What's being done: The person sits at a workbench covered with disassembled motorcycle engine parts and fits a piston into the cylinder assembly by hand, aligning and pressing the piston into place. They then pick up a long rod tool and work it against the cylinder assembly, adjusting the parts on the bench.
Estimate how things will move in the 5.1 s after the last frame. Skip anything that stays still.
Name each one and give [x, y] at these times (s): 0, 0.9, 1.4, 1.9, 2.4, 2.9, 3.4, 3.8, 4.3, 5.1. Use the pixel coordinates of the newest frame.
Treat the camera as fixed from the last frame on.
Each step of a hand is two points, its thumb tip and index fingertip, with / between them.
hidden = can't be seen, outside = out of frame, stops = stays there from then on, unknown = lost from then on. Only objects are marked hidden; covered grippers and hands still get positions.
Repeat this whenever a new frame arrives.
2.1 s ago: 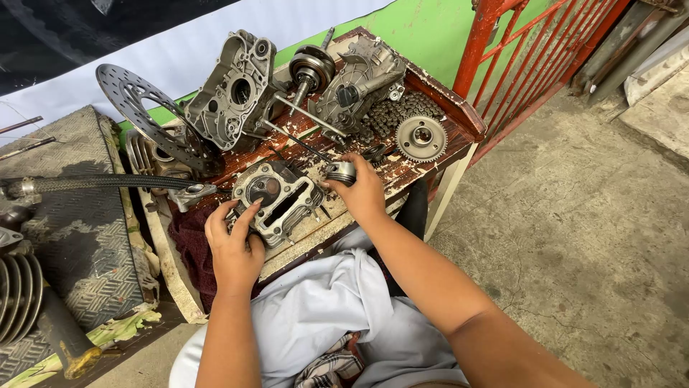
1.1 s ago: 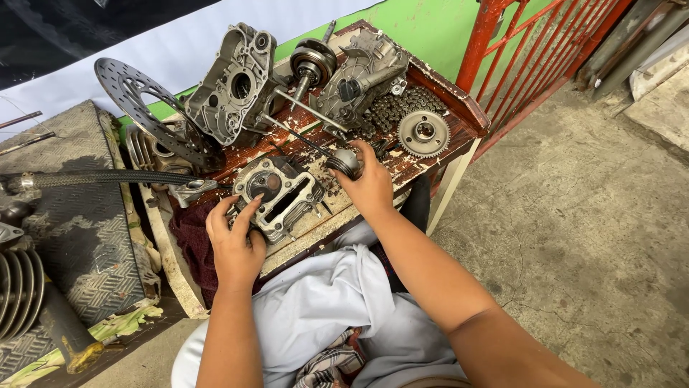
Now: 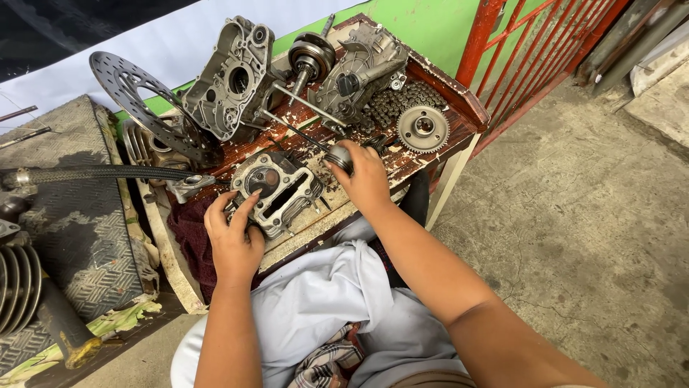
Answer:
silver metal piston: [339, 158] [351, 148] [379, 161] [381, 173] [366, 162] [342, 191] [340, 196] [340, 197] [339, 205] [338, 204]
left hand: [247, 230]/[256, 197] [247, 229]/[256, 195] [248, 229]/[255, 197] [247, 230]/[255, 196] [248, 230]/[256, 197] [348, 235]/[344, 210] [345, 235]/[333, 210] [343, 233]/[336, 211] stops
right hand: [326, 168]/[338, 146] [357, 141]/[358, 133] [390, 135]/[372, 141] [386, 142]/[369, 162] [378, 137]/[360, 139] [345, 163]/[329, 169] [339, 169]/[324, 176] [338, 170]/[324, 175] [332, 177]/[319, 190] [334, 175]/[318, 185]

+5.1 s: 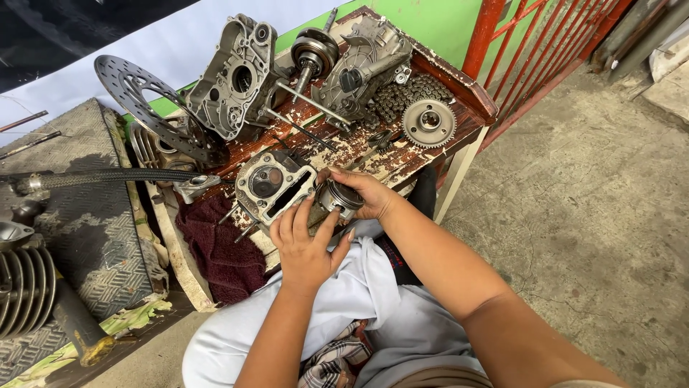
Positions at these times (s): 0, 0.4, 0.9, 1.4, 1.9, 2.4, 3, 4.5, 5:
silver metal piston: [339, 199] [340, 200] [354, 187] [348, 223] [317, 229] [310, 218] [315, 218] stops
left hand: [348, 231]/[336, 211] [349, 230]/[337, 210] [342, 236]/[326, 214] [349, 226]/[336, 193] [328, 236]/[305, 220] [316, 221]/[292, 203] [321, 223]/[302, 201] [325, 225]/[313, 206] [323, 225]/[310, 206]
right hand: [335, 170]/[319, 180] [336, 170]/[319, 179] [347, 166]/[327, 176] [337, 205]/[328, 223] [343, 194]/[319, 204] [336, 214]/[317, 196] [335, 214]/[311, 198] [336, 216]/[307, 203] [335, 209]/[305, 201]

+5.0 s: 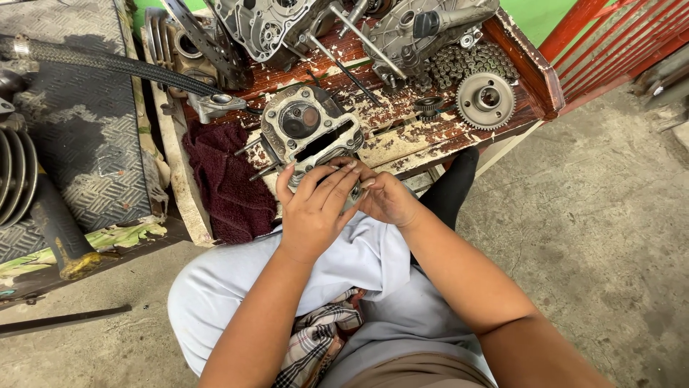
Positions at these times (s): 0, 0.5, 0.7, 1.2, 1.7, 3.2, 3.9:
silver metal piston: [350, 189] [338, 189] [331, 186] [330, 187] [335, 186] [339, 184] [446, 93]
left hand: [359, 194]/[352, 170] [354, 196]/[332, 169] [348, 192]/[325, 167] [345, 190]/[324, 163] [345, 190]/[329, 164] [349, 197]/[320, 159] [254, 166]/[243, 148]
right hand: [371, 178]/[336, 161] [383, 179]/[344, 157] [400, 161]/[365, 150] [353, 217]/[365, 181] [339, 217]/[349, 187] [346, 200]/[348, 164] [459, 90]/[468, 80]

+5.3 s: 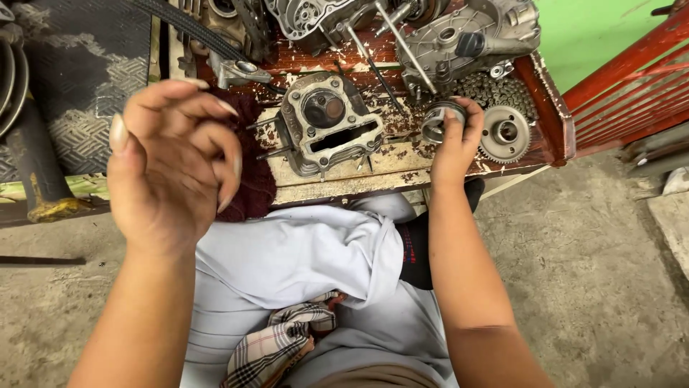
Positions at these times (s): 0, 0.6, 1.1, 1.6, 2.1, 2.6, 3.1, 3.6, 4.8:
silver metal piston: [442, 123] [438, 129] [439, 131] [435, 130] [439, 131] [438, 129] [445, 125] [429, 122] [408, 131]
left hand: [127, 118]/[175, 86] [336, 242]/[351, 224] [335, 266]/[353, 225] [372, 282]/[405, 272] [394, 257]/[386, 242] [364, 233]/[354, 227] [310, 177]/[292, 169] [257, 129]/[240, 116] [262, 131]/[260, 137]
right hand: [452, 112]/[460, 101] [447, 119]/[456, 107] [447, 122]/[458, 109] [443, 122]/[453, 110] [445, 120]/[455, 109] [444, 119]/[455, 106] [444, 121]/[461, 109] [400, 124]/[450, 103] [386, 139]/[426, 99]

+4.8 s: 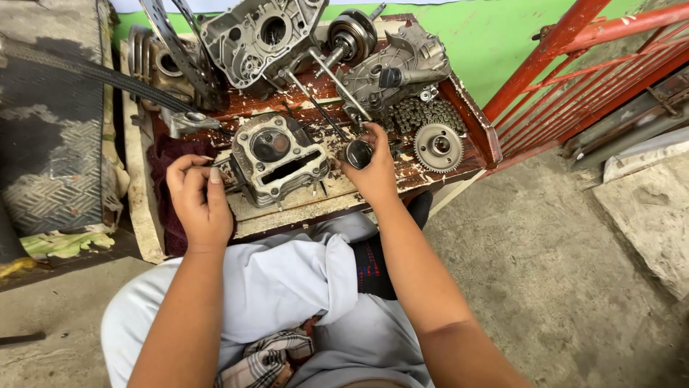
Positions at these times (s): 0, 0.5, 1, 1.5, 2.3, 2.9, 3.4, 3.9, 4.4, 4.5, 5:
silver metal piston: [356, 154] [360, 152] [366, 144] [351, 156] [368, 140] [358, 135] [367, 128] [356, 136] [385, 127] [378, 128] [364, 133]
right hand: [338, 165]/[366, 124] [333, 161]/[369, 125] [358, 139]/[384, 123] [336, 172]/[366, 125] [351, 150]/[389, 120] [342, 149]/[367, 123] [353, 140]/[390, 120] [343, 150]/[364, 122] [377, 132]/[404, 116] [378, 133]/[402, 116] [345, 142]/[381, 118]

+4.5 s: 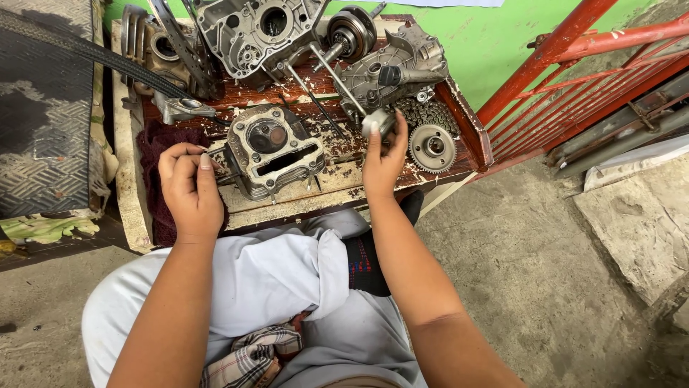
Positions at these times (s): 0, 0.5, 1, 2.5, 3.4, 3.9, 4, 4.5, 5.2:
silver metal piston: [378, 123] [364, 128] [359, 131] [369, 132] [371, 128] [365, 128] [365, 128] [365, 133] [365, 137]
right hand: [378, 128]/[402, 112] [345, 136]/[381, 114] [344, 136]/[384, 117] [363, 132]/[390, 123] [363, 130]/[385, 122] [356, 131]/[373, 119] [357, 131]/[374, 119] [345, 137]/[376, 122] [346, 138]/[378, 126]

